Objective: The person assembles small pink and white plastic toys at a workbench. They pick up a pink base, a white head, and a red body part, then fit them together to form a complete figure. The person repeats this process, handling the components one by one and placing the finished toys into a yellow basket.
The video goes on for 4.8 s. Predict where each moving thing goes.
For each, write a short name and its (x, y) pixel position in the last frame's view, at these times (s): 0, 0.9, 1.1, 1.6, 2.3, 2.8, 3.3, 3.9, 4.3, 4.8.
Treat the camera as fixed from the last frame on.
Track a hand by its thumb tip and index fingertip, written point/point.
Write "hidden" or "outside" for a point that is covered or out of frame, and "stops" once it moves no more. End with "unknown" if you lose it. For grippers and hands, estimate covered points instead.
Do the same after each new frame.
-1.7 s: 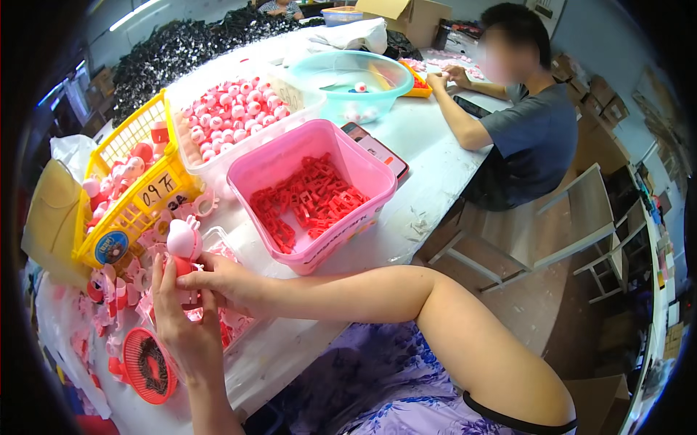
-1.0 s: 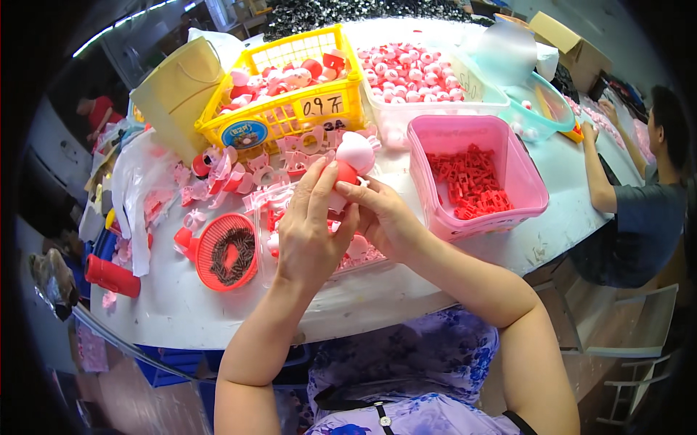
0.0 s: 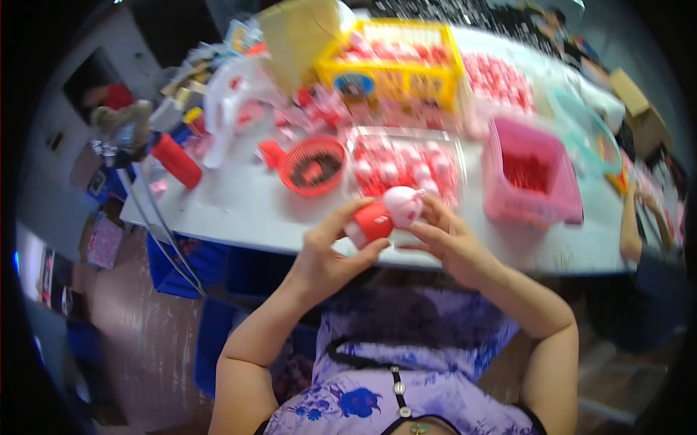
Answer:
pink pig toy with red body: (386, 214) (387, 334) (390, 335) (400, 337) (400, 335) (407, 337) (414, 329) (431, 186) (428, 170) (425, 161)
left hand: (378, 245)/(370, 203) (372, 336)/(374, 325) (381, 333)/(381, 320) (397, 340)/(402, 327) (401, 345)/(406, 328) (402, 344)/(407, 327) (401, 343)/(410, 318) (420, 214)/(421, 167) (421, 195)/(419, 153) (414, 182)/(413, 143)
right hand: (415, 221)/(405, 194) (403, 329)/(398, 330) (406, 328)/(399, 326) (414, 339)/(416, 328) (420, 333)/(417, 331) (421, 334)/(418, 330) (425, 328)/(422, 316) (454, 187)/(448, 165) (452, 167)/(445, 148) (437, 163)/(434, 142)

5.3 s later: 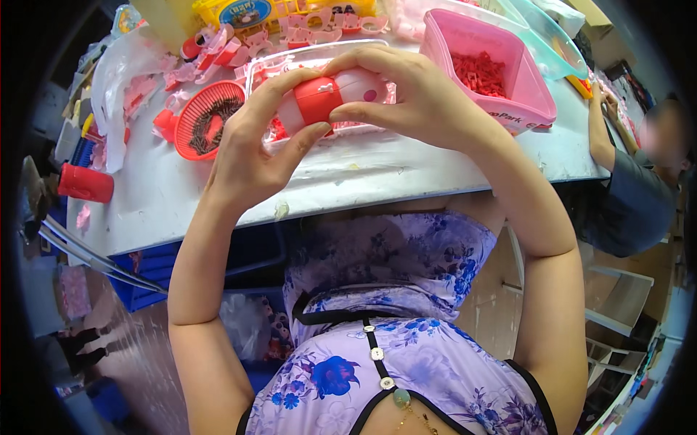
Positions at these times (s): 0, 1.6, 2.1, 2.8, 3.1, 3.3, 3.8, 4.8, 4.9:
pink pig toy with red body: (332, 97) (335, 194) (357, 161) (358, 143) (349, 138) (349, 132) (361, 118) (350, 106) (350, 102)
left hand: (325, 130)/(312, 76) (318, 224)/(311, 194) (333, 182)/(338, 162) (341, 174)/(331, 150) (330, 165)/(323, 144) (331, 158)/(325, 139) (340, 141)/(333, 122) (338, 129)/(331, 108) (338, 127)/(332, 108)
right hand: (343, 112)/(335, 74) (378, 156)/(342, 143) (401, 119)/(360, 117) (363, 128)/(359, 107) (374, 104)/(345, 100) (385, 87)/(347, 94) (386, 73)/(359, 82) (381, 62)/(351, 60) (381, 60)/(352, 60)

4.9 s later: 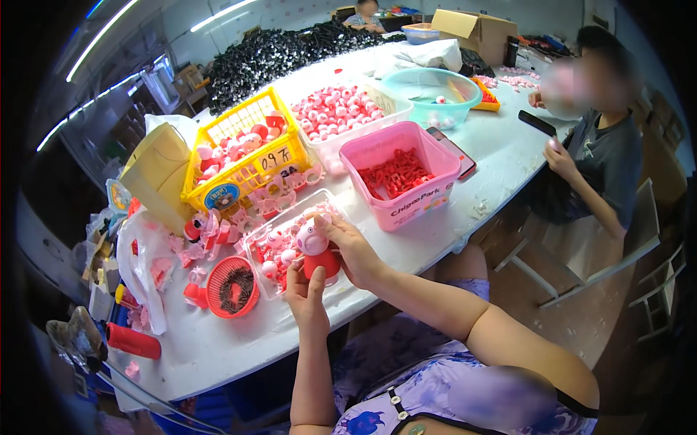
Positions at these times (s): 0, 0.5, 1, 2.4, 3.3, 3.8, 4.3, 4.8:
pink pig toy with red body: (317, 249) (316, 241) (295, 241) (318, 330) (394, 397) (383, 393) (387, 392) (382, 382)
left hand: (317, 268)/(309, 256) (325, 267)/(308, 248) (303, 266)/(291, 246) (327, 339)/(310, 314) (400, 410)/(385, 396) (383, 404)/(375, 386) (381, 404)/(375, 388) (369, 389)/(367, 375)
right hand: (321, 216)/(306, 221) (323, 204)/(305, 212) (327, 208)/(304, 210) (341, 339)/(319, 310) (408, 406)/(386, 386) (402, 399)/(386, 377) (401, 398)/(389, 378) (397, 386)/(387, 371)

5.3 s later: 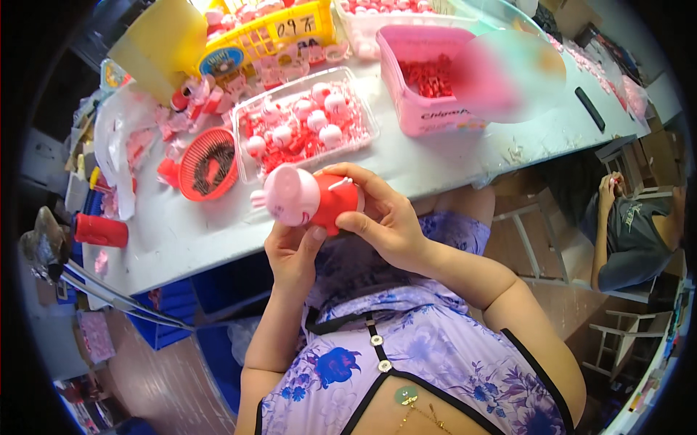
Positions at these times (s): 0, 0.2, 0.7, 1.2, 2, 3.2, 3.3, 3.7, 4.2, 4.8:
pink pig toy with red body: (314, 200) (322, 147) (340, 114) (327, 100) outside hidden hidden hidden hidden hidden
pink pig-shaped half shell: hidden hidden hidden hidden hidden (267, 75) (267, 75) (257, 66) (341, 111) (314, 132)
left hand: (319, 227)/(307, 195) (326, 180)/(313, 153) (349, 158)/(313, 119) (330, 136)/(299, 113) outside/(219, 0) (269, 86)/(273, 78) (266, 88)/(269, 82) (257, 75)/(253, 72) (342, 151)/(338, 142) (309, 154)/(306, 145)
right hand: (339, 220)/(330, 169) (348, 162)/(337, 134) (370, 123)/(317, 123) (355, 119)/(304, 118) (342, 159)/(325, 132) (389, 153)/(383, 140) (387, 152)/(382, 140) (389, 153)/(383, 142) (348, 132)/(339, 104) (339, 146)/(324, 127)

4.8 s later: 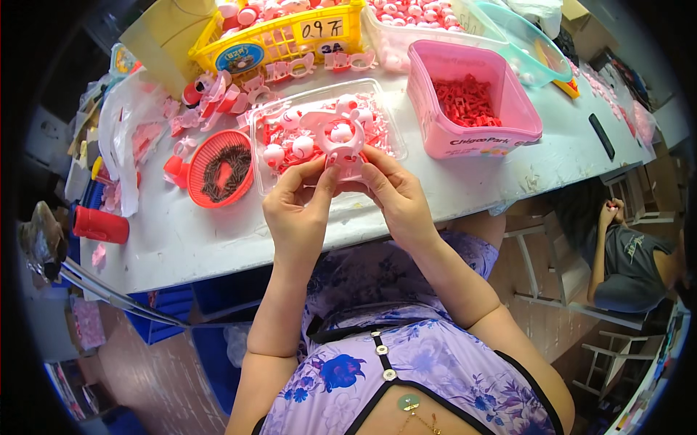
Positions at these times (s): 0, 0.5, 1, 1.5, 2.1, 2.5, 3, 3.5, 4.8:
pink pig-shaped half shell: (340, 148) (345, 162) (378, 205) (402, 208) (387, 196) (375, 188) (372, 196) (371, 201) (380, 210)
small red plastic insert: hidden hidden hidden hidden (290, 143) (363, 189) (374, 206) hidden (382, 223)
pale pink face ball with red stem: (304, 147) (304, 147) (304, 147) (304, 147) (304, 147) (304, 147) (304, 147) (304, 147) (215, 270)
left hand: (334, 172)/(329, 161) (336, 186)/(331, 180) (364, 224)/(361, 214) (307, 159)/(301, 153) (296, 150)/(296, 143) (348, 191)/(354, 177) (358, 212)/(362, 200) (366, 219)/(366, 211) (223, 270)/(209, 248)
right hand: (367, 166)/(350, 143) (369, 176)/(355, 156) (399, 210)/(368, 193) (426, 208)/(385, 207) (408, 197)/(373, 193) (398, 186)/(365, 172) (400, 193)/(363, 184) (398, 199)/(363, 195) (405, 207)/(366, 202)

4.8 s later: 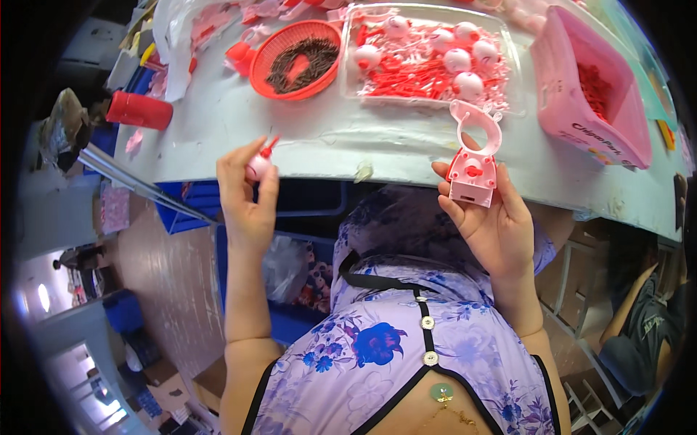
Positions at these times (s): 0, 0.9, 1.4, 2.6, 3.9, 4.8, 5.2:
pink pig-shaped half shell: (475, 156) (448, 173) (445, 173) (441, 188) (420, 193) (445, 190) (453, 190)
small red plastic insert: (474, 171) (449, 190) (445, 190) (442, 203) (423, 210) (445, 204) (454, 201)
pale pink face ball with red stem: (259, 166) (286, 195) (290, 182) (292, 189) (294, 186) (408, 150) (463, 153)
left hand: (269, 168)/(259, 139) (298, 195)/(282, 175) (298, 181)/(287, 169) (299, 189)/(284, 176) (290, 187)/(286, 171) (402, 172)/(395, 123) (451, 174)/(449, 120)
right hand: (506, 164)/(463, 141) (480, 179)/(435, 158) (479, 178)/(433, 160) (473, 191)/(426, 184) (452, 194)/(405, 182) (472, 195)/(434, 180) (482, 194)/(439, 177)

